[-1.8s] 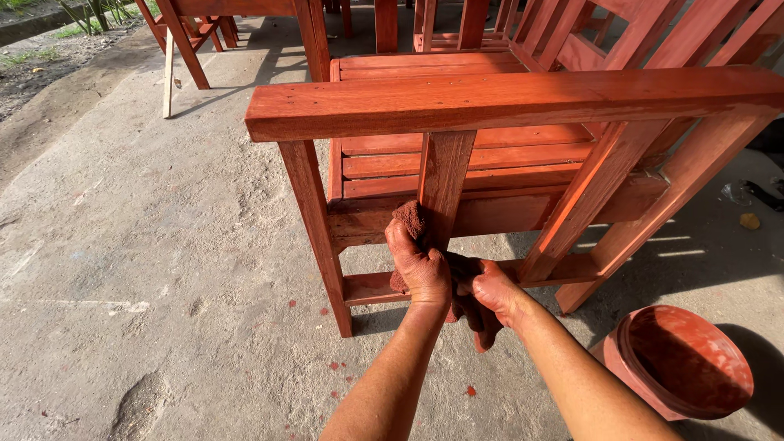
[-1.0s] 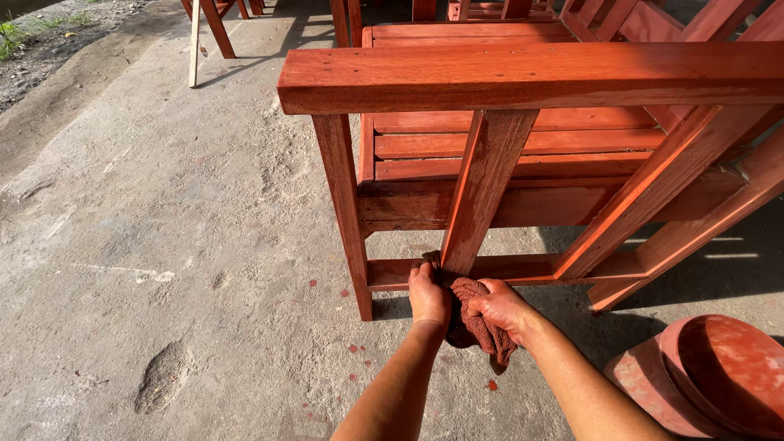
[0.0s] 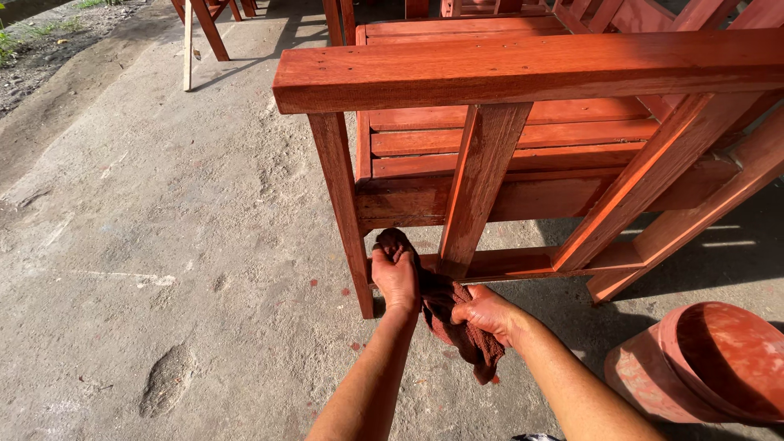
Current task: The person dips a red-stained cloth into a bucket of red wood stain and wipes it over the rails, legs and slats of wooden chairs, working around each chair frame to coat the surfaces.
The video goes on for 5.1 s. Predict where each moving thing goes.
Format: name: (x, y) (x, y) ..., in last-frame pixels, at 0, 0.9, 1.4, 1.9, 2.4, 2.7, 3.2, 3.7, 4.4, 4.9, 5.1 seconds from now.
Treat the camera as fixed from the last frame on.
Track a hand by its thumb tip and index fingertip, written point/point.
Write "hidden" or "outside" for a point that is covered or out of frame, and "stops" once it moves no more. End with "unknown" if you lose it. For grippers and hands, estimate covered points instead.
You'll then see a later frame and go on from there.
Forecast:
red-stained cloth: (441, 301) (436, 328) (437, 322) (401, 330) (427, 335) (426, 325) (434, 315) (435, 308) (449, 315) (474, 304) (492, 308)
left hand: (404, 251)/(399, 249) (418, 296)/(425, 290) (420, 273)/(416, 254) (391, 272)/(382, 249) (403, 286)/(397, 290) (407, 282)/(398, 252) (427, 260)/(422, 263) (419, 233)/(425, 231) (437, 254)/(436, 250) (427, 274)/(422, 272) (458, 287)/(453, 280)
right hand: (452, 319)/(439, 300) (447, 337)/(441, 313) (436, 341)/(429, 331) (409, 344)/(408, 335) (437, 340)/(428, 330) (432, 336)/(430, 314) (450, 326)/(440, 312) (453, 323)/(445, 313) (470, 319)/(466, 309) (494, 290)/(499, 279) (514, 289)/(512, 283)

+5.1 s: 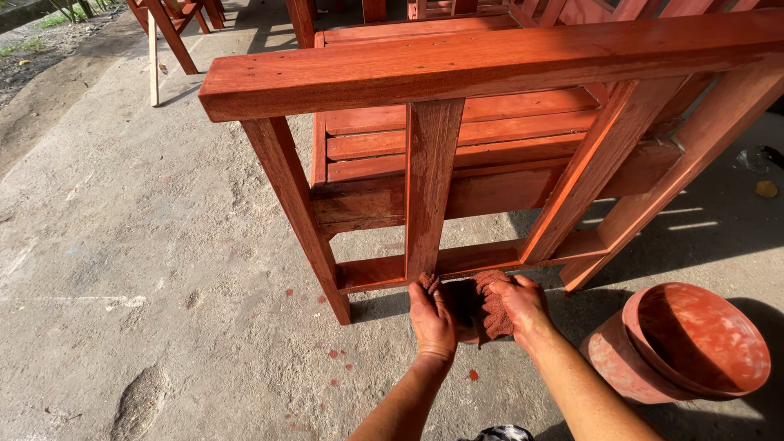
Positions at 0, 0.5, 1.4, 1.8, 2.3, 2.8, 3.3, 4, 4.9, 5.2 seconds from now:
red-stained cloth: (472, 305) (487, 305) (505, 289) (513, 307) (507, 311) (486, 319) (477, 317) (479, 318) (526, 270) (518, 277)
left hand: (435, 286)/(431, 280) (478, 273)/(467, 245) (491, 228)/(497, 224) (527, 226)/(527, 233) (516, 233)/(516, 235) (479, 277)/(468, 276) (471, 282)/(472, 266) (487, 293)/(496, 290) (524, 214)/(518, 208) (549, 207)/(540, 193)
right hand: (492, 285)/(490, 279) (499, 294)/(496, 278) (513, 306)/(513, 302) (513, 317)/(515, 313) (512, 318)/(512, 314) (489, 319)/(489, 315) (478, 318)/(476, 314) (493, 321)/(491, 315) (536, 278)/(534, 281) (544, 276)/(537, 286)

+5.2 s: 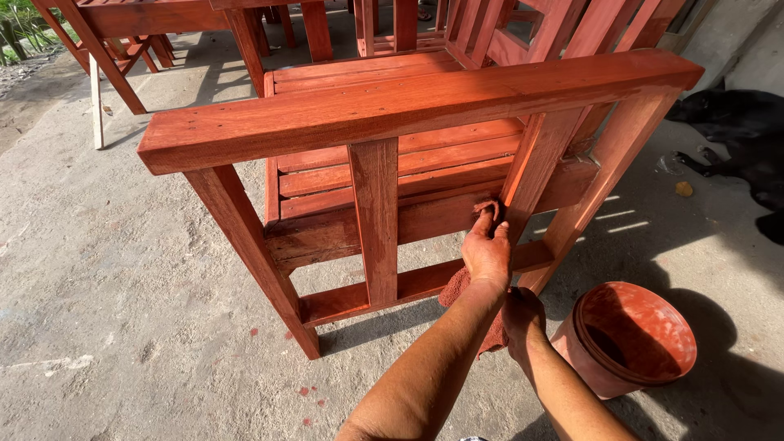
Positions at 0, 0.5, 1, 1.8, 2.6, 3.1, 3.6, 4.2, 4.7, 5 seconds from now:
red-stained cloth: (481, 292) (469, 278) (458, 299) (360, 305) (311, 280) (294, 282) (299, 268) (302, 266) (304, 263) (301, 259)
left hand: (502, 222)/(493, 210) (449, 229)/(432, 206) (446, 276)/(437, 273) (348, 270)/(343, 270) (329, 289)/(330, 283) (326, 276)/(325, 263) (326, 273)/(322, 263) (321, 277)/(321, 264) (325, 273)/(326, 260) (321, 265)/(322, 253)
right hand: (506, 288)/(500, 299) (489, 270)/(489, 264) (476, 261)/(466, 253) (352, 273)/(374, 257) (309, 231)/(306, 214) (256, 199)/(250, 183) (261, 171)/(263, 157) (279, 191)/(284, 194) (281, 187)/(275, 182) (268, 179)/(263, 168)

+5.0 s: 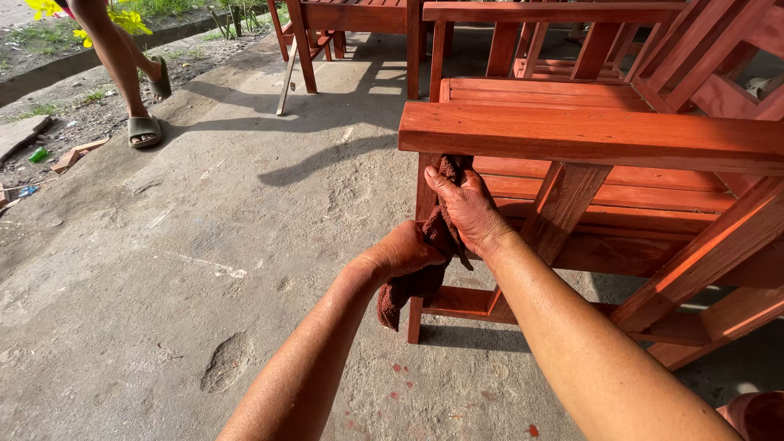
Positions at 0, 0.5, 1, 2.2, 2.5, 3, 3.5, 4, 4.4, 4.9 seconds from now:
red-stained cloth: (431, 249) (420, 270) (413, 309) (437, 294) (436, 296) (437, 284) (434, 292) (427, 306) (439, 277) (443, 235)
left hand: (445, 260)/(447, 249) (419, 298)/(424, 285) (407, 325)/(410, 316) (434, 325)/(438, 312) (434, 316)/(441, 304) (440, 314)/(439, 300) (437, 316)/(435, 304) (433, 292)/(426, 294) (446, 235)/(448, 241) (466, 258)/(453, 222)
right hand: (431, 171)/(426, 161) (427, 244)/(426, 239) (428, 275)/(429, 275) (450, 241)/(450, 242) (433, 219)/(437, 220) (453, 251)/(458, 255) (453, 259)/(461, 260) (469, 276)/(462, 281) (470, 269)/(444, 267) (483, 251)/(443, 244)

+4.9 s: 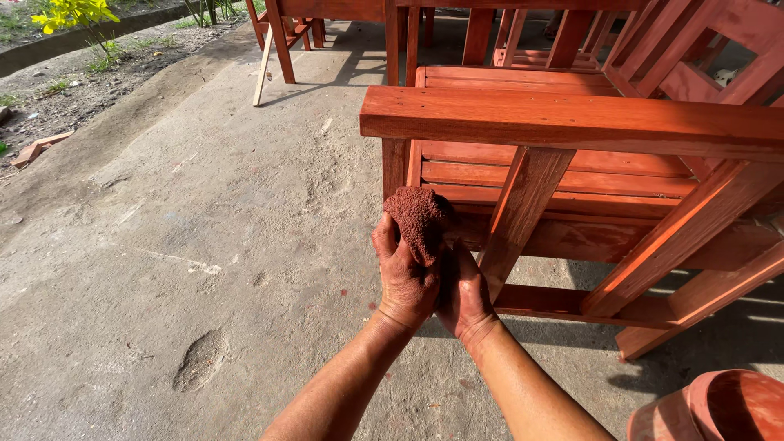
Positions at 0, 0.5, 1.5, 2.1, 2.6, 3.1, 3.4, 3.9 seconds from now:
red-stained cloth: (419, 225) (405, 183) (400, 209) (402, 270) (400, 285) (403, 312) (401, 315) (389, 339)
left hand: (441, 248)/(428, 211) (419, 211)/(411, 181) (413, 228)/(408, 209) (411, 293)/(402, 268) (412, 302)/(397, 275) (387, 314)/(382, 306) (407, 309)/(382, 309) (403, 332)/(373, 315)
right hand: (460, 241)/(420, 234) (468, 249)/(432, 243) (465, 247)/(445, 246) (471, 263)/(449, 265) (476, 274)/(454, 278) (484, 289)/(464, 295) (473, 298)/(456, 302) (481, 319)/(467, 321)

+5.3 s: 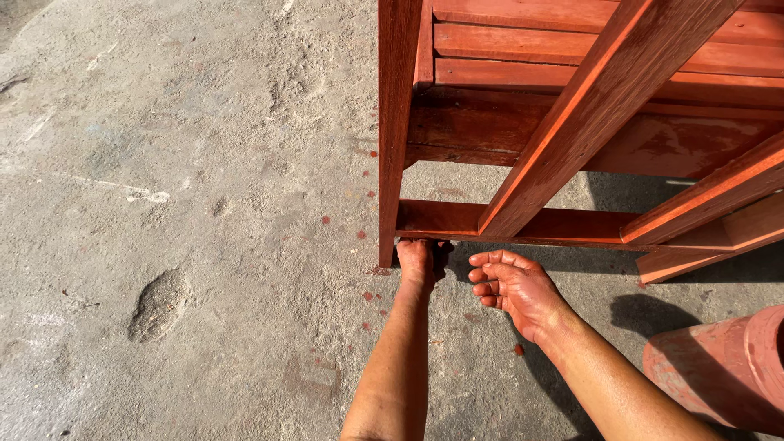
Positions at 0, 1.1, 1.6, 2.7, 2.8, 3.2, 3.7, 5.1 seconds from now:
red-stained cloth: (431, 256) (436, 266) (425, 268) (428, 273) (424, 275) (410, 285) (412, 229) (424, 193)
left hand: (431, 230)/(432, 230) (426, 240)/(431, 236) (410, 249)/(419, 245) (415, 252)/(413, 256) (411, 253)/(413, 254) (402, 271)/(395, 256) (415, 263)/(406, 228) (412, 180)/(407, 163)
right hand: (486, 267)/(474, 264) (486, 274)/(476, 269) (498, 265)/(490, 255) (498, 274)/(489, 267) (499, 272)/(490, 266) (483, 259)/(473, 253) (471, 250)/(460, 246) (489, 233)/(480, 231)

